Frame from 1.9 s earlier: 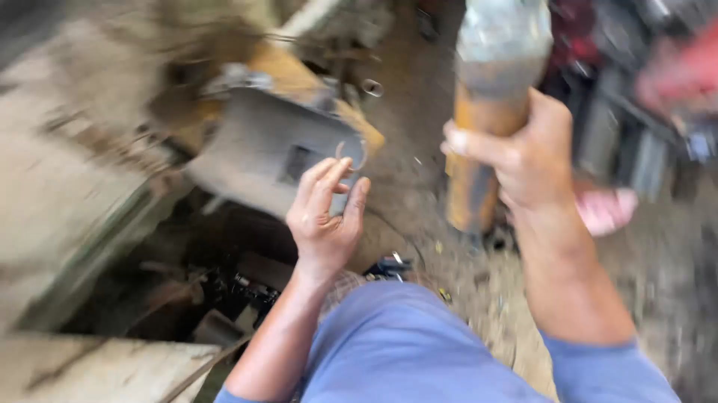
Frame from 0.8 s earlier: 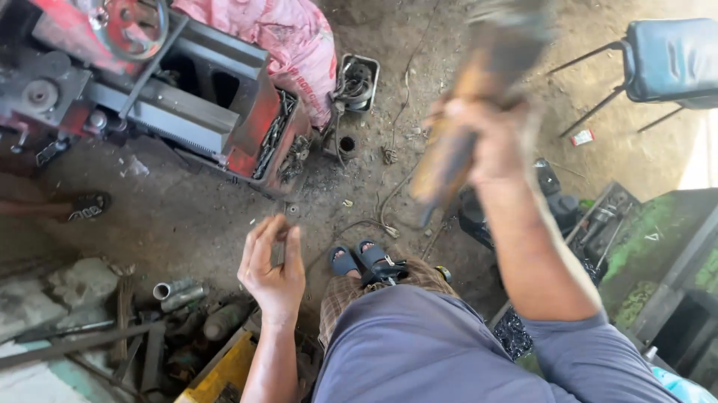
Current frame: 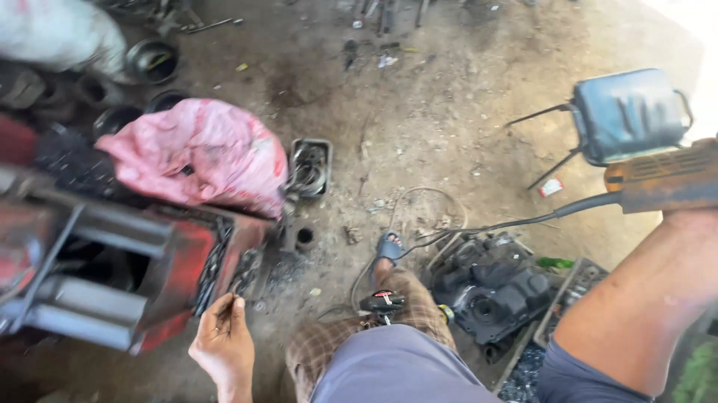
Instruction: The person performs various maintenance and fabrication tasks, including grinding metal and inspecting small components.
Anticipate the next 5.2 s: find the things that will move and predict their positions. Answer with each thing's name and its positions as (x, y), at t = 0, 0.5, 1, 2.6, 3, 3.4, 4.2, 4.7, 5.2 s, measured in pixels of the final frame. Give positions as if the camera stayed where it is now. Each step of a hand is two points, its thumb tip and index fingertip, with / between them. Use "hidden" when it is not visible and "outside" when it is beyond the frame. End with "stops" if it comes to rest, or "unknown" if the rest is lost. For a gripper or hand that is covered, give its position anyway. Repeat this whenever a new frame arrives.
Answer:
rusty C-shaped metal piece: (234, 289) (330, 146) (299, 45) hidden outside outside outside outside outside
left hand: (237, 300)/(229, 297) (334, 152)/(329, 146) (307, 43)/(303, 41) outside outside outside outside outside outside

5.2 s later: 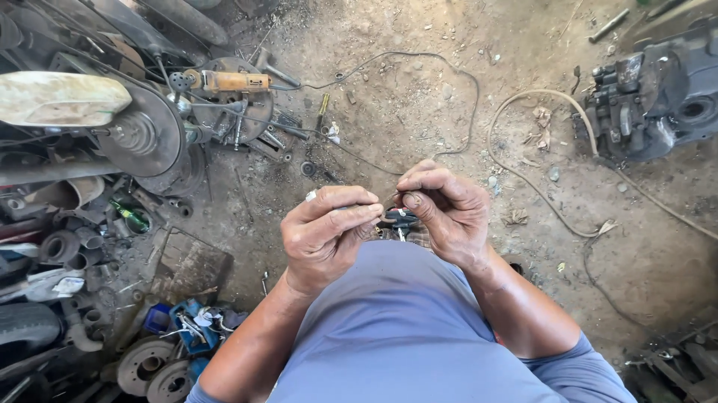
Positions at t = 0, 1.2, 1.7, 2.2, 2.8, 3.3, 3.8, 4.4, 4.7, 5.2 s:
rusty C-shaped metal piece: (395, 199) (378, 193) (343, 194) (299, 189) (350, 181) (387, 181) (406, 168) (395, 179) (357, 197) (283, 241)
broken shift fork with tubular hub: hidden hidden hidden hidden hidden hidden hidden hidden (283, 271) (245, 258)
left hand: (378, 213)/(380, 214) (363, 195)/(360, 187) (316, 302)/(317, 313) (324, 260)/(330, 251) (329, 245)/(336, 239) (312, 274)/(319, 270) (327, 267)/(331, 266) (320, 262)/(326, 259) (277, 265)/(277, 263) (252, 263)/(246, 253)
right hand: (407, 194)/(400, 187) (376, 201)/(378, 191) (345, 206)/(342, 210) (309, 198)/(300, 208) (358, 184)/(352, 194) (396, 182)/(385, 190) (411, 175)/(400, 182) (397, 185)/(395, 190) (359, 203)/(365, 211) (281, 252)/(284, 241)

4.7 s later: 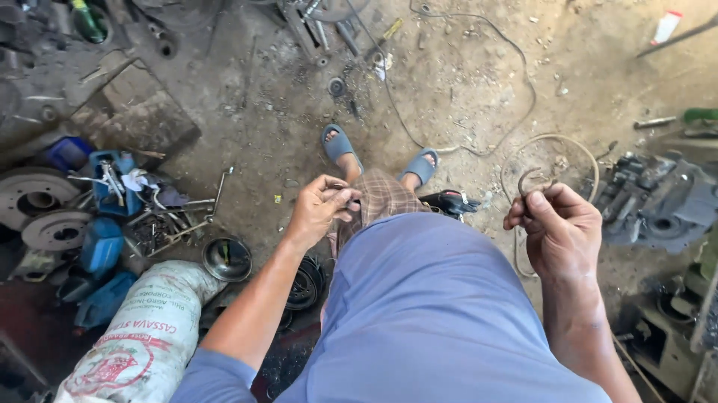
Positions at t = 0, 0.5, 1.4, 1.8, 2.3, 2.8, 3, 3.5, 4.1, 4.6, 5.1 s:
rusty C-shaped metal piece: (532, 184) (482, 201) (543, 220) (549, 216) (575, 229) (573, 197) (584, 226) (600, 259) (582, 270) (571, 265) (568, 254)
broken shift fork with tubular hub: (350, 201) (436, 199) (506, 227) (560, 239) (559, 226) (557, 215) (577, 231) (578, 261) (577, 269) (577, 277) (540, 252)
left hand: (349, 192)/(346, 189) (444, 209)/(442, 194) (506, 216)/(509, 207) (574, 240)/(581, 228) (594, 245)/(607, 239) (550, 218)/(558, 207) (564, 232)/(579, 221) (565, 251)/(579, 252) (596, 283)/(596, 280) (578, 272)/(588, 270) (560, 256)/(562, 253)
right hand: (530, 191)/(531, 202) (475, 211)/(479, 200) (541, 224)/(533, 216) (548, 219)/(538, 208) (564, 228)/(549, 219) (566, 210)/(565, 200) (582, 237)/(593, 233) (602, 266)/(603, 275) (586, 279)/(590, 274) (570, 268)/(578, 270) (555, 252)/(566, 263)

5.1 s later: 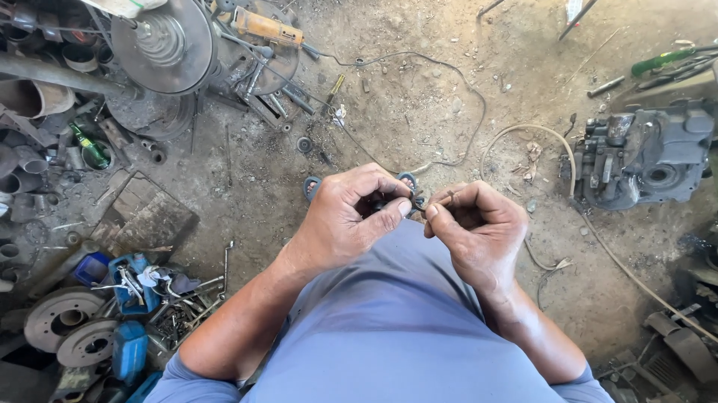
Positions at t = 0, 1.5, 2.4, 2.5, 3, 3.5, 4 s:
rusty C-shaped metal piece: (440, 203) (423, 245) (475, 186) (469, 184) (470, 179) (463, 180) (455, 182)
broken shift fork with tubular hub: (390, 203) (399, 222) (411, 189) (407, 187) (408, 186) (426, 195) (427, 198)
left hand: (406, 200)/(410, 198) (404, 213)/(408, 213) (412, 190)/(406, 187) (409, 187)/(402, 184) (406, 202)/(412, 178) (423, 210)/(427, 196) (427, 213)/(432, 200)
right hand: (430, 205)/(440, 211) (430, 237)/(430, 251) (472, 196)/(479, 192) (473, 191)/(477, 178) (476, 188)/(474, 172) (467, 188)/(476, 184) (456, 190)/(462, 184)

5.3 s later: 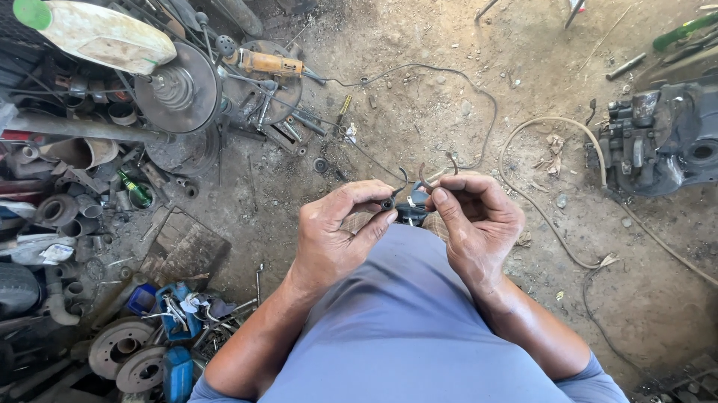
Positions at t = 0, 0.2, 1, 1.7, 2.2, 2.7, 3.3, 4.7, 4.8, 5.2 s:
rusty C-shaped metal piece: (438, 180) (440, 181) (439, 178) (455, 178) (424, 198) (433, 182) (422, 185) (417, 178) (416, 178) (410, 179)
broken shift fork with tubular hub: (392, 197) (393, 201) (396, 204) (395, 211) (381, 213) (381, 212) (379, 198) (373, 177) (369, 173) (366, 173)
left hand: (394, 211)/(388, 192) (394, 213)/(392, 194) (396, 212)/(396, 194) (386, 213)/(402, 195) (378, 217)/(392, 198) (376, 216)/(392, 197) (385, 218)/(376, 199) (377, 187)/(367, 170) (376, 185)/(363, 157) (372, 187)/(366, 164)
right hand: (435, 187)/(445, 180) (438, 192)/(448, 184) (438, 187)/(449, 179) (452, 190)/(458, 159) (428, 206)/(428, 181) (434, 193)/(437, 163) (421, 191)/(426, 184) (412, 185)/(419, 183) (411, 184)/(418, 182) (405, 184)/(414, 184)

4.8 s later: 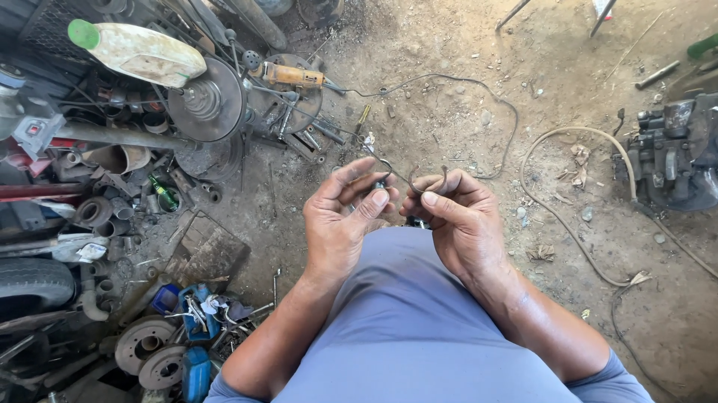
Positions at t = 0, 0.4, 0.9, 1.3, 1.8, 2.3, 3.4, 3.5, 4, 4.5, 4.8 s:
rusty C-shaped metal piece: (427, 188) (422, 189) (419, 190) (421, 194) (420, 195) (419, 195) (408, 227) (409, 234) (425, 236) (453, 202) (449, 191)
broken shift fork with tubular hub: (381, 182) (379, 183) (390, 190) (395, 193) (396, 195) (397, 197) (390, 223) (391, 229) (406, 233) (418, 207) (415, 207)
left hand: (388, 194)/(375, 167) (385, 196)/(379, 174) (393, 203)/(388, 184) (399, 208)/(394, 188) (403, 211)/(394, 190) (404, 211)/(396, 192) (405, 233)/(404, 215) (406, 242)/(403, 225) (414, 252)/(417, 231) (426, 229)/(419, 207) (410, 212)/(409, 196)
right hand: (423, 194)/(430, 192) (417, 194)/(426, 194) (415, 196)/(425, 196) (417, 198)/(428, 200) (412, 201)/(424, 203) (414, 202)/(424, 204) (412, 230)/(428, 244) (417, 234)/(428, 251) (432, 244)/(446, 250) (445, 211)/(454, 209) (450, 187)/(456, 185)

